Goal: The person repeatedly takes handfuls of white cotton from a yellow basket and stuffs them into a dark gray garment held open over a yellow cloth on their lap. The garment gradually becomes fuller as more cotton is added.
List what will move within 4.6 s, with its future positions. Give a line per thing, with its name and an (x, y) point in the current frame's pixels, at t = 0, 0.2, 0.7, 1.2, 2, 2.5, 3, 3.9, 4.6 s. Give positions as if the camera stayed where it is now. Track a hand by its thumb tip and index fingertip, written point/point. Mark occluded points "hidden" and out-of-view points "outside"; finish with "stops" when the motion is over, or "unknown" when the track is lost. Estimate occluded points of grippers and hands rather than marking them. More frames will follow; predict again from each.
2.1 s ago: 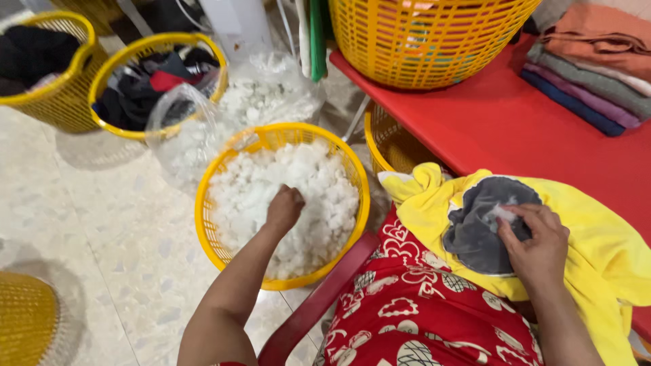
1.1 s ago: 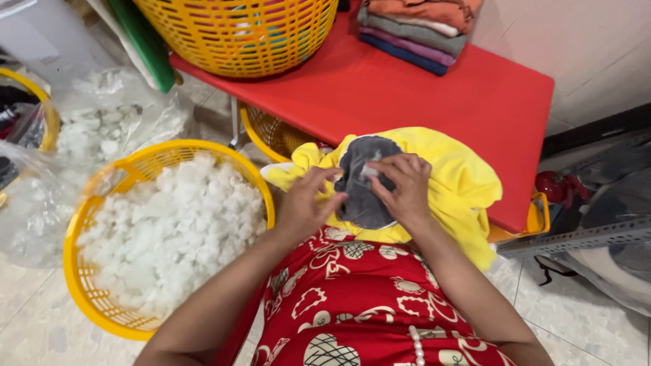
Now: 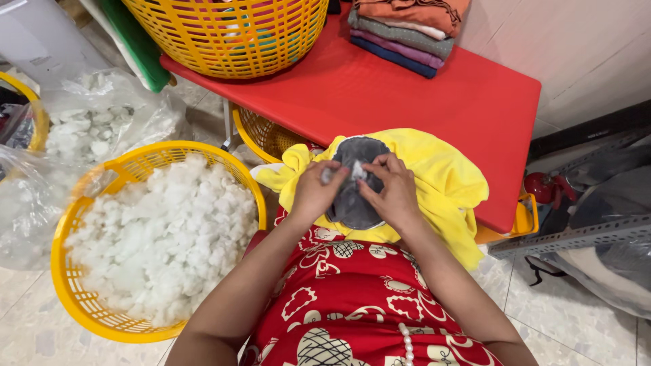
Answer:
white cotton wad: (330, 175) (331, 175) (326, 175) (326, 177) (372, 169) (364, 173) (370, 173) (360, 173) (343, 187)
left hand: (340, 171)/(335, 166) (347, 173)/(349, 172) (343, 171)/(344, 174) (344, 174)/(344, 175) (341, 172)/(338, 170) (367, 180)/(363, 162) (354, 180)/(347, 169) (359, 183)/(355, 183) (338, 173)/(350, 167)
right hand: (360, 185)/(364, 165) (357, 189)/(363, 165) (376, 171)/(374, 165) (361, 173)/(366, 167) (397, 171)/(393, 173) (376, 183)/(379, 167) (399, 173)/(395, 167) (377, 179)/(372, 172) (348, 188)/(348, 174)

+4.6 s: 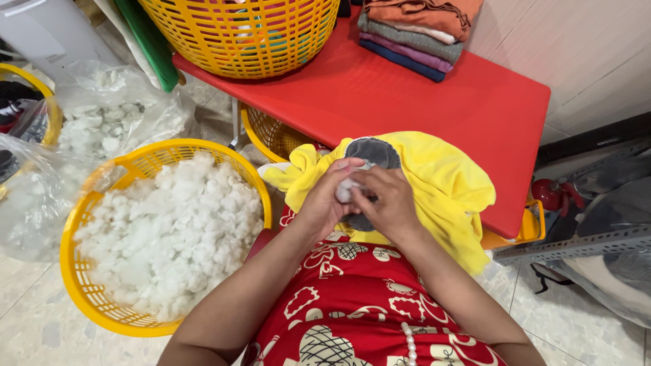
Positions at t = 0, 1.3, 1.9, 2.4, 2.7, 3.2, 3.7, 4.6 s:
white cotton wad: hidden (363, 165) (376, 169) (348, 171) (335, 172) (336, 171) (333, 169) (339, 177)
left hand: (344, 175)/(355, 168) (237, 193)/(215, 164) (356, 205)/(351, 178) (356, 176)/(359, 160) (351, 174)/(342, 168) (351, 168)/(357, 172) (349, 165)/(352, 167) (369, 193)/(344, 155)
right hand: (353, 190)/(354, 175) (373, 177)/(377, 149) (393, 169)/(392, 162) (358, 190)/(362, 159) (367, 181)/(372, 172) (367, 176)/(371, 168) (391, 175)/(388, 172) (377, 180)/(377, 157)

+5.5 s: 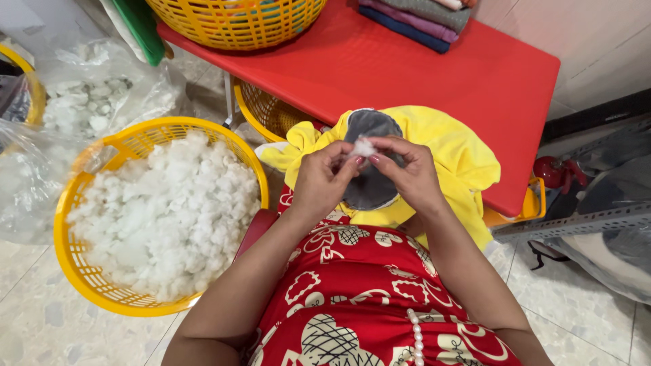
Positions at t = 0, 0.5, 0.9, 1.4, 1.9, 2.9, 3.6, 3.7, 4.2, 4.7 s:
white cotton wad: (361, 148) (328, 143) (348, 153) (346, 170) (340, 168) (343, 166) (332, 161) (332, 153) (330, 158) (338, 162)
left hand: (361, 159)/(363, 154) (325, 139)/(331, 139) (351, 156)/(361, 146) (363, 176)/(357, 162) (355, 171)/(349, 165) (352, 169)/(349, 151) (344, 159)/(338, 140) (346, 154)/(339, 127) (339, 162)/(345, 153) (349, 165)/(357, 149)
right hand: (373, 160)/(370, 145) (404, 148)/(399, 141) (349, 179)/(351, 165) (367, 157)/(368, 143) (416, 133)/(419, 127) (369, 146)/(370, 138) (407, 131)/(408, 126) (394, 139)/(394, 132) (362, 148)/(367, 126) (371, 149)/(373, 143)

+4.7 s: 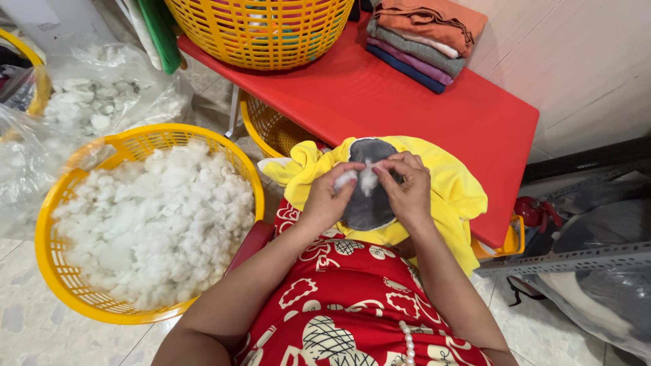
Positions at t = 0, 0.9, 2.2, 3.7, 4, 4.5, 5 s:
yellow garment with dark gray patch: (389, 190) (390, 189) (397, 193) (391, 179) (391, 176) (399, 182) (399, 185)
white cotton wad: (345, 180) (342, 188) (330, 159) hidden hidden hidden hidden
left hand: (355, 184)/(364, 170) (350, 192)/(352, 187) (338, 163)/(335, 158) (245, 184)/(233, 169) (248, 161)/(244, 149) (371, 183)/(360, 168) (351, 173)/(351, 169)
right hand: (376, 171)/(378, 166) (379, 177)/(383, 170) (370, 192)/(370, 184) (376, 201)/(378, 172) (377, 185)/(386, 154) (377, 190)/(383, 155) (368, 190)/(376, 163)

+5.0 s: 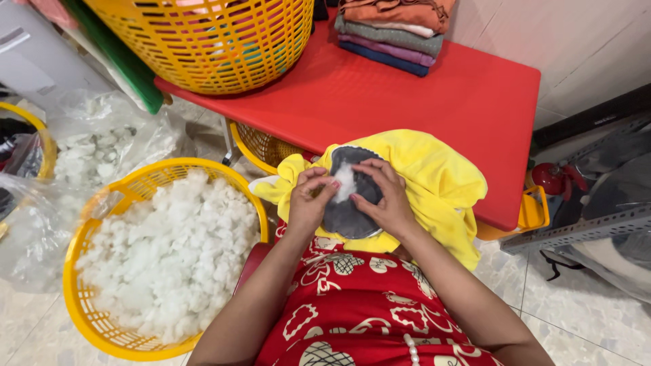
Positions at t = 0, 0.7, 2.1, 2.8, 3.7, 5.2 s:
white cotton wad: (344, 181) (352, 185) (311, 171) (232, 191) hidden hidden
white cotton wad: hidden hidden (346, 182) (346, 182) (346, 182) (328, 172)
left hand: (336, 186)/(336, 181) (345, 191)/(339, 186) (314, 176)/(317, 171) (239, 192)/(235, 185) (251, 229)/(249, 226) (319, 173)/(321, 162)
right hand: (354, 201)/(357, 173) (358, 188)/(368, 181) (378, 176)/(379, 172) (359, 188)/(353, 174) (374, 187)/(372, 174) (352, 194)/(354, 169)

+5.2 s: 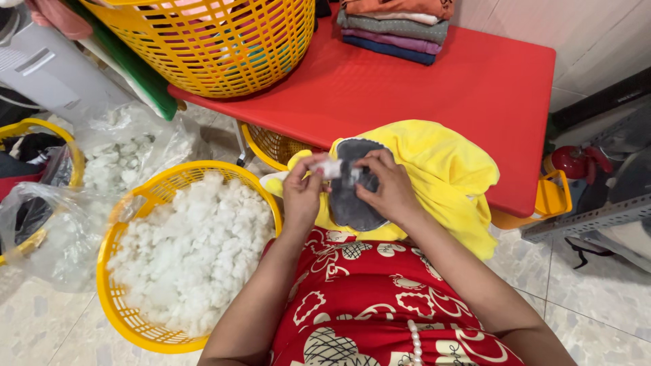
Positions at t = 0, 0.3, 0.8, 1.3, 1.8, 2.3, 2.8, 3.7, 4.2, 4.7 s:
white cotton wad: (330, 168) (328, 189) (362, 171) (338, 178) (332, 175) (318, 175) (334, 170) hidden hidden hidden
left hand: (321, 169)/(322, 158) (340, 184)/(334, 182) (331, 180)/(333, 180) (334, 180)/(334, 169) (333, 174)/(337, 165) (314, 174)/(316, 166) (326, 169)/(328, 162) (235, 219)/(213, 199) (354, 183)/(331, 143) (362, 182)/(337, 143)
right hand: (355, 188)/(355, 164) (352, 201)/(351, 173) (387, 166)/(384, 164) (358, 189)/(357, 158) (364, 177)/(358, 168) (349, 189)/(350, 177) (368, 170)/(367, 166) (376, 170)/(371, 155) (364, 190)/(367, 152) (378, 180)/(372, 172)

